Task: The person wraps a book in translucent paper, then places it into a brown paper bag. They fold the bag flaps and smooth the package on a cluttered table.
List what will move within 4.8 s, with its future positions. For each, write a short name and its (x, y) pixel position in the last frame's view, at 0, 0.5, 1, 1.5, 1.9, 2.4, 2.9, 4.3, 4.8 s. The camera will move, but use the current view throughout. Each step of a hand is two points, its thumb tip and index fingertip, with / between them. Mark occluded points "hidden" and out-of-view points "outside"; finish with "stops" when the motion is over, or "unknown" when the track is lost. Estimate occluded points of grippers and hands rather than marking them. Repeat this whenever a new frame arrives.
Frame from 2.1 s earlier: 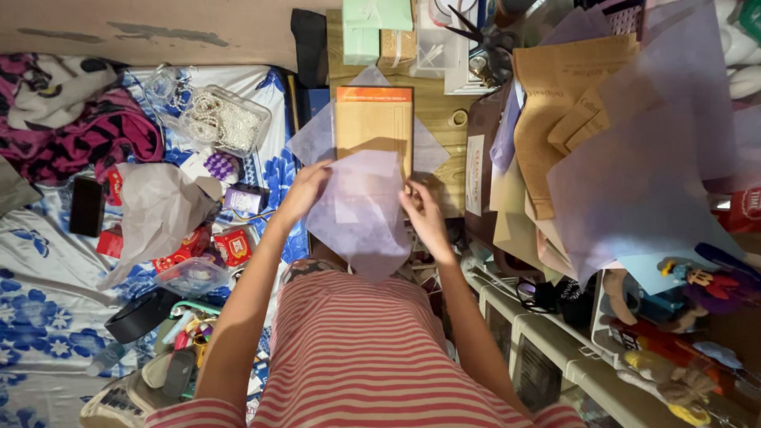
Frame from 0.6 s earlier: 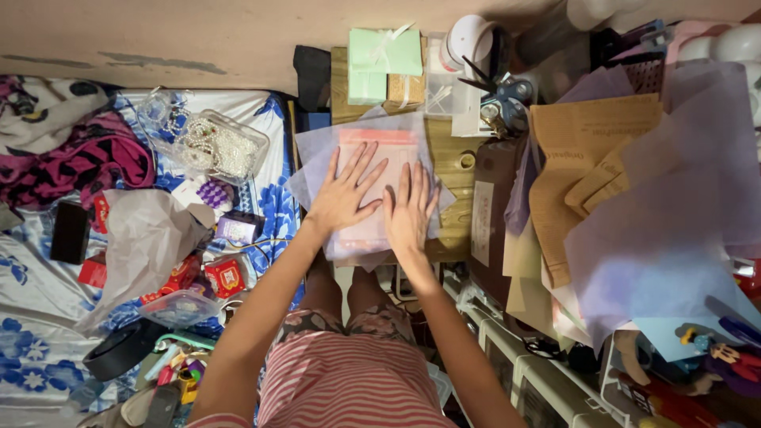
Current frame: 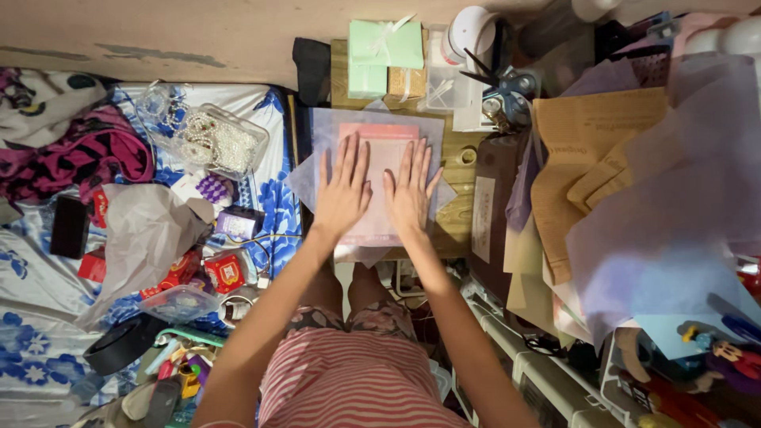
left hand: (370, 186)/(363, 144) (374, 189)/(351, 149) (365, 191)/(338, 162) (352, 177)/(350, 170) (361, 178)/(345, 164) (362, 184)/(346, 168) (357, 191)/(353, 170) (352, 197)/(339, 189) (349, 194)/(336, 192)
right hand: (386, 173)/(414, 143) (391, 171)/(409, 139) (408, 193)/(417, 173) (405, 191)/(415, 174) (411, 193)/(419, 177) (414, 193)/(421, 176) (417, 187)/(424, 172) (412, 179)/(413, 169) (414, 182)/(413, 177)

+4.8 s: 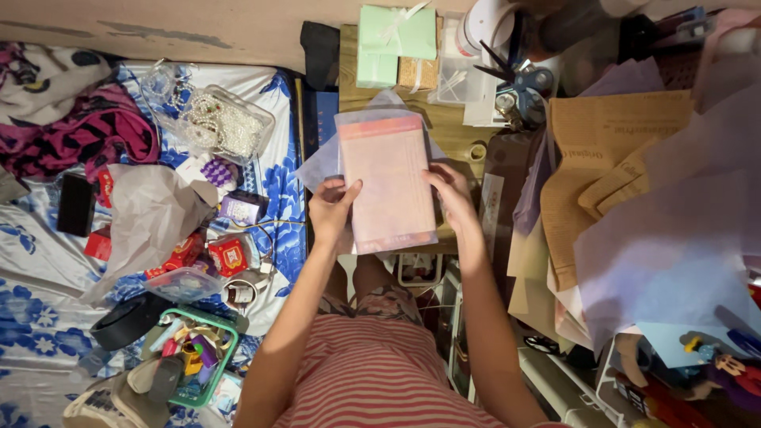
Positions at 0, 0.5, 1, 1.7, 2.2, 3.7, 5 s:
left hand: (358, 185)/(345, 183) (352, 186)/(347, 179) (353, 187)/(347, 184) (355, 189)/(349, 185) (355, 187)/(347, 184) (350, 116)/(345, 107) (360, 187)/(345, 172)
right hand: (425, 176)/(424, 170) (423, 173)/(426, 165) (425, 170)/(427, 165) (429, 173)/(427, 168) (426, 172)/(434, 170) (442, 105)/(444, 105) (422, 173)/(432, 164)

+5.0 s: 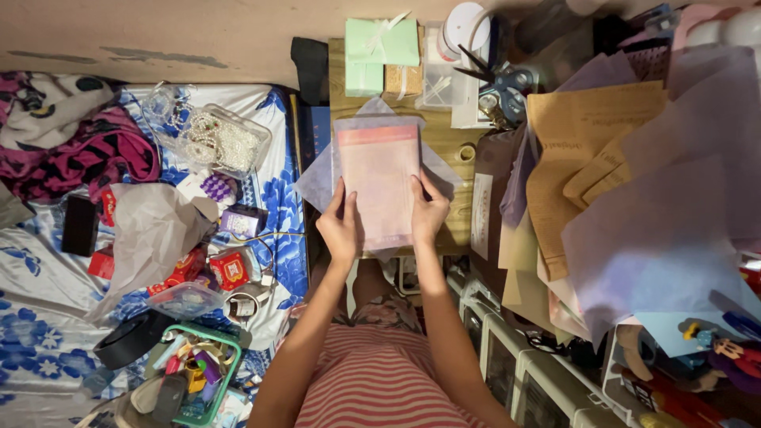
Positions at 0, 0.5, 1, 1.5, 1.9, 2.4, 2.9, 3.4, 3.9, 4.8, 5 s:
tan book with orange bands: (380, 187) (386, 191) (389, 191) (387, 193) (386, 204) (383, 201) stops
translucent lilac paper sheet: (379, 184) (385, 188) (389, 189) (387, 191) (385, 201) (383, 198) (382, 195) (379, 196) (380, 194) (416, 237) (430, 309)
left hand: (352, 196)/(337, 182) (367, 183)/(358, 172) (376, 175)/(368, 158) (373, 175)/(364, 161) (364, 201)/(352, 193) (361, 192)/(343, 184) (362, 187)/(339, 173) (360, 189)/(338, 176) (359, 186)/(335, 172) (333, 191)/(331, 180) (379, 231)/(383, 202)
right hand: (413, 180)/(422, 170) (413, 177)/(415, 177) (421, 202)/(416, 205) (415, 206)/(415, 205) (412, 193)/(415, 192) (412, 192)/(415, 192) (411, 192)/(414, 192) (409, 192)/(414, 192) (408, 191)/(416, 189) (441, 229)/(447, 217) (438, 256)/(441, 270)

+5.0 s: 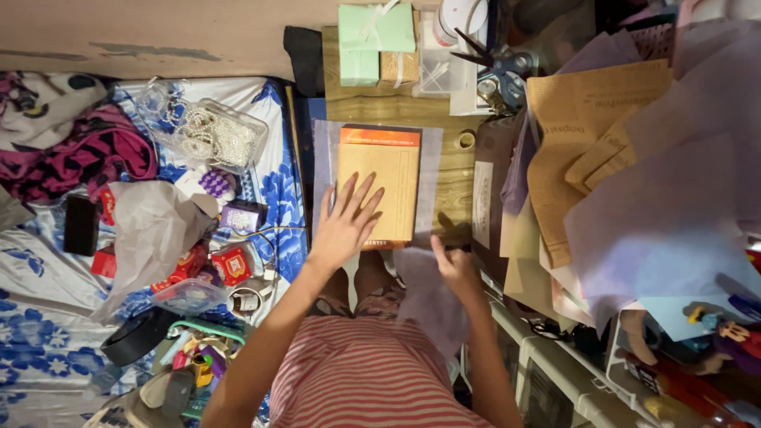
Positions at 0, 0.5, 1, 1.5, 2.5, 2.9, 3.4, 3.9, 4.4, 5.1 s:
translucent lilac paper sheet: (430, 297) (405, 244) (414, 247) (420, 243) (425, 238) (427, 249) (416, 230) (414, 228) (417, 232) (399, 231)
left hand: (376, 221)/(380, 191) (354, 192)/(334, 174) (347, 190)/(337, 183) (363, 193)/(355, 179) (350, 187)/(346, 178) (351, 189)/(339, 181) (345, 189)/(332, 183) (344, 189)/(332, 182) (342, 185)/(331, 176) (341, 186)/(335, 173)
right hand: (438, 244)/(441, 258) (409, 197)/(415, 189) (408, 198)/(411, 196) (409, 198)/(412, 193) (417, 206)/(412, 195) (415, 196)/(412, 189) (410, 191)/(416, 181) (409, 187)/(412, 180) (408, 189)/(413, 182) (407, 182)/(414, 176)

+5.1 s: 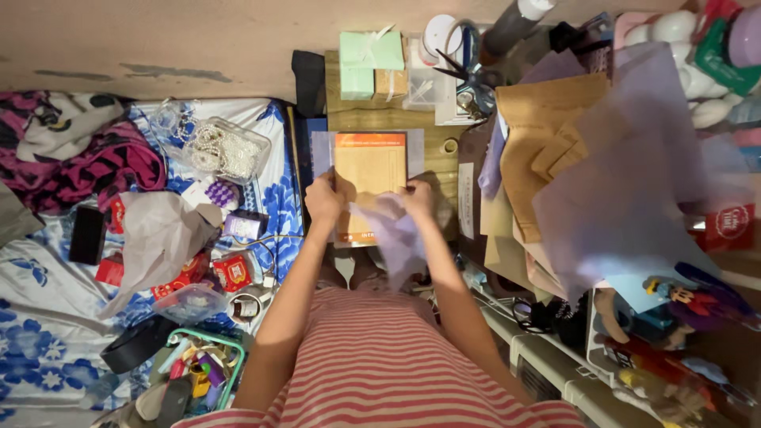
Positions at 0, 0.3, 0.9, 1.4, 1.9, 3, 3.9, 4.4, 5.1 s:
translucent lilac paper sheet: (392, 234) (394, 235) (378, 190) (368, 183) (364, 184) (374, 181) (373, 180) (365, 181) (368, 189)
left hand: (341, 188)/(334, 177) (342, 186)/(325, 169) (347, 211)/(329, 189) (326, 193)/(318, 188) (313, 190)/(300, 176) (335, 187)/(336, 183) (322, 183)/(329, 181) (318, 201)/(315, 184) (351, 189)/(332, 171)
right hand: (400, 188)/(406, 183) (400, 190)/(413, 180) (398, 164)/(401, 152) (369, 201)/(380, 170) (367, 207)/(382, 172) (347, 215)/(361, 180) (352, 213)/(334, 193) (358, 212)/(339, 191) (381, 200)/(365, 180)

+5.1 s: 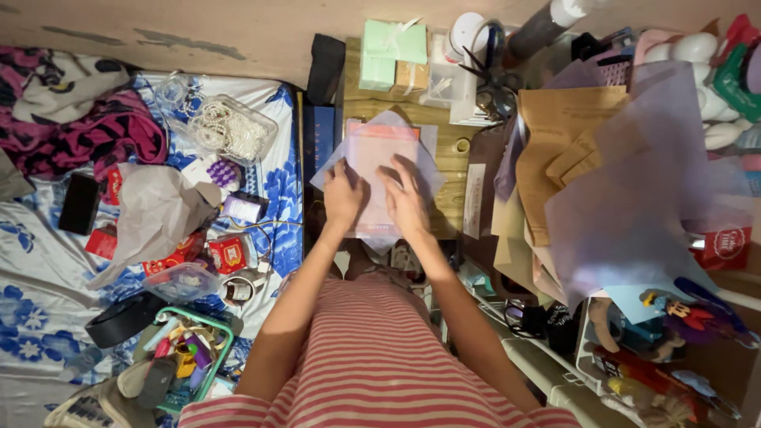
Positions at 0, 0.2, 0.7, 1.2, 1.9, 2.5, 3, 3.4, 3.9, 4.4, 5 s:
translucent lilac paper sheet: (378, 180) (381, 180) (383, 179) (378, 172) (386, 171) (386, 175) (394, 177) (382, 174) (412, 164) (401, 157) (377, 130)
left hand: (361, 178)/(342, 158) (367, 183)/(344, 153) (365, 182)/(341, 147) (365, 184)/(358, 142) (369, 181)/(369, 139) (379, 186)/(375, 138) (359, 165)/(347, 141) (336, 193)/(331, 178) (354, 215)/(341, 198) (357, 216)/(356, 186) (358, 215)/(358, 182)
right hand: (391, 192)/(377, 170) (396, 191)/(398, 167) (417, 178)/(426, 173) (423, 174)/(435, 170) (438, 167)/(430, 168) (418, 168)/(420, 170) (422, 174)/(425, 168) (416, 187)/(418, 180) (455, 183)/(447, 176) (445, 177)/(458, 181) (401, 152)/(401, 143)

